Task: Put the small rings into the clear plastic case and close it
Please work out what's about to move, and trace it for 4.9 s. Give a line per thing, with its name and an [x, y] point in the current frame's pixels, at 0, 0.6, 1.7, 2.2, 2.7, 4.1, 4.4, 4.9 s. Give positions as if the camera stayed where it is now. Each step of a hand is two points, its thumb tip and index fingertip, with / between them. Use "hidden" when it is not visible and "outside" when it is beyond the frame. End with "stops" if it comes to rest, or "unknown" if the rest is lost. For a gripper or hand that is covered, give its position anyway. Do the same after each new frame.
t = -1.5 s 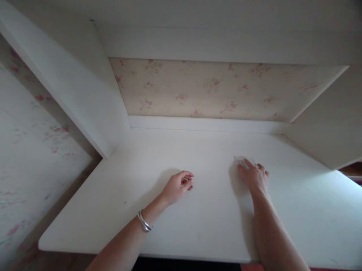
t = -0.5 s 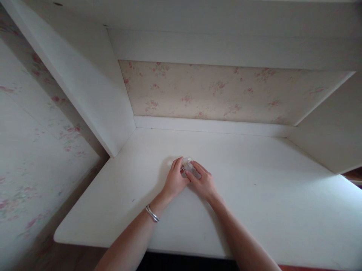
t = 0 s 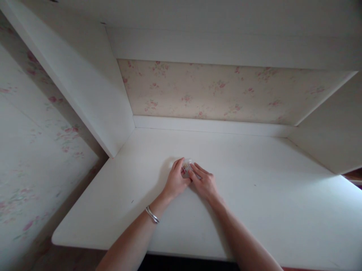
clear plastic case base: [188, 169] [188, 171] [193, 176] [190, 168] [168, 150] [190, 174] [192, 178] [193, 179]
clear plastic case lid: [188, 167] [189, 168] [201, 171] hidden hidden [201, 168] [196, 175] [196, 176]
bunch of small colored rings: hidden hidden hidden [192, 168] [168, 150] [159, 144] stops
left hand: [191, 176]/[185, 158] [192, 176]/[186, 158] [202, 187]/[196, 165] [196, 178]/[185, 157] [172, 155]/[166, 140] [197, 182]/[190, 159] [199, 188]/[192, 163] [201, 187]/[194, 168]
right hand: [190, 173]/[189, 165] [191, 172]/[190, 162] [209, 165]/[203, 163] unknown

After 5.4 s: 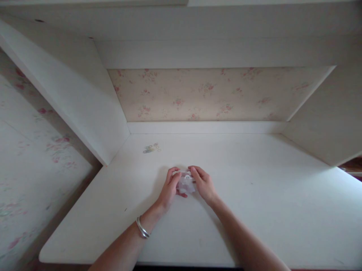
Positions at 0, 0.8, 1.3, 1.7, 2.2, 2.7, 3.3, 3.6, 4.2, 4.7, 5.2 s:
clear plastic case base: [186, 184] [186, 184] [186, 184] [186, 184] [186, 184] [186, 183] [185, 183] [183, 179] [181, 174] [188, 175] [247, 154]
clear plastic case lid: [187, 181] [186, 181] [187, 182] [186, 181] [187, 182] [186, 181] [185, 181] [183, 176] [182, 171] [188, 174] [247, 153]
left hand: [181, 173]/[180, 170] [179, 172]/[182, 168] [180, 172]/[183, 170] [180, 172]/[183, 170] [180, 172]/[182, 170] [180, 172]/[183, 170] [179, 172]/[183, 171] [177, 170]/[180, 167] [183, 175]/[176, 162] [181, 172]/[182, 164] [188, 180]/[190, 174]
right hand: [193, 169]/[187, 169] [191, 170]/[187, 172] [191, 170]/[187, 171] [191, 170]/[187, 172] [190, 171]/[187, 172] [190, 170]/[187, 173] [191, 170]/[187, 171] [191, 171]/[188, 167] [191, 173]/[191, 167] [186, 182]/[188, 166] [241, 156]/[246, 149]

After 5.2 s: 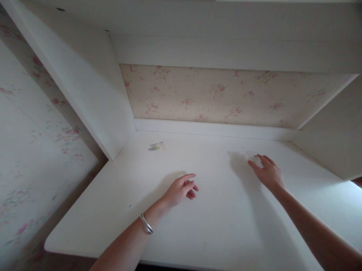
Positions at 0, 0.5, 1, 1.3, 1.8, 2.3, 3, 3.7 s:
clear plastic case base: [256, 160] [266, 166] [271, 168] stops
clear plastic case lid: [256, 159] [266, 164] [271, 166] stops
bunch of small colored rings: [157, 146] [157, 146] [157, 146] [157, 146] [157, 146] [157, 146] [175, 157] [198, 171]
left hand: [196, 182]/[196, 175] [197, 184]/[199, 184] [196, 182]/[196, 185] [199, 184]/[197, 189] [199, 185]/[197, 190] [188, 175]/[188, 176] [166, 147]/[163, 142] [198, 166]/[201, 166]
right hand: [250, 161]/[256, 155] [264, 167]/[272, 162] [197, 182]/[192, 186] [197, 187]/[193, 194] [196, 188]/[193, 195] [196, 187]/[191, 190] stops

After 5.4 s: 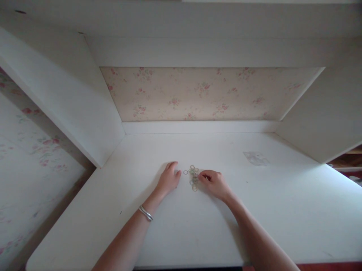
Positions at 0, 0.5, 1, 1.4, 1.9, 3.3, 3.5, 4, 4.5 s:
bunch of small colored rings: [194, 178] [193, 175] [189, 168] [190, 168] [185, 167] [189, 165] stops
right hand: [200, 175]/[198, 179] [197, 179]/[195, 177] [195, 170]/[193, 172] [195, 169]/[193, 167] [186, 171]/[183, 167] [198, 172]/[194, 171] [198, 171]/[194, 170] [195, 172]/[191, 172] [192, 173]/[189, 172]

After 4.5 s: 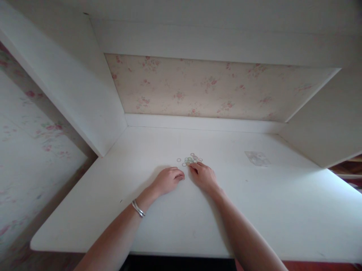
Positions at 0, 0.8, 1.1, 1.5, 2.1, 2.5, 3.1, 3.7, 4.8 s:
left hand: [183, 176]/[184, 179] [179, 173]/[180, 174] [179, 173]/[179, 174] [179, 173]/[179, 174] [179, 172]/[179, 174] [180, 171]/[181, 172] [191, 165]/[191, 165] [190, 166]/[191, 166] [182, 177]/[183, 178]
right hand: [192, 168]/[189, 167] [193, 168]/[191, 165] [194, 168]/[192, 168] [194, 169]/[193, 171] [185, 178]/[183, 181] [194, 169]/[192, 170] [203, 163]/[200, 164] [201, 166]/[197, 164] [201, 166]/[199, 167]

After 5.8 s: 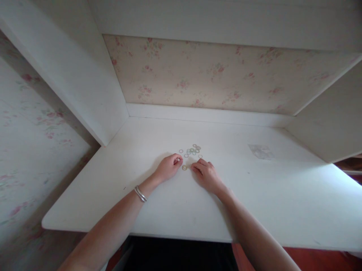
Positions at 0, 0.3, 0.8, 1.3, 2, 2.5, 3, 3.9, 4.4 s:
left hand: [182, 161]/[183, 162] [185, 169]/[186, 167] [185, 168]/[186, 169] [185, 165]/[185, 166] [181, 160]/[183, 159] [181, 161]/[183, 160] [182, 160]/[183, 159] [197, 146]/[196, 147] [193, 145]/[193, 147]
right hand: [194, 168]/[191, 169] [196, 167]/[192, 168] [203, 161]/[200, 161] [200, 162]/[198, 164] [195, 168]/[191, 169] [199, 163]/[196, 165] [202, 162]/[199, 163] stops

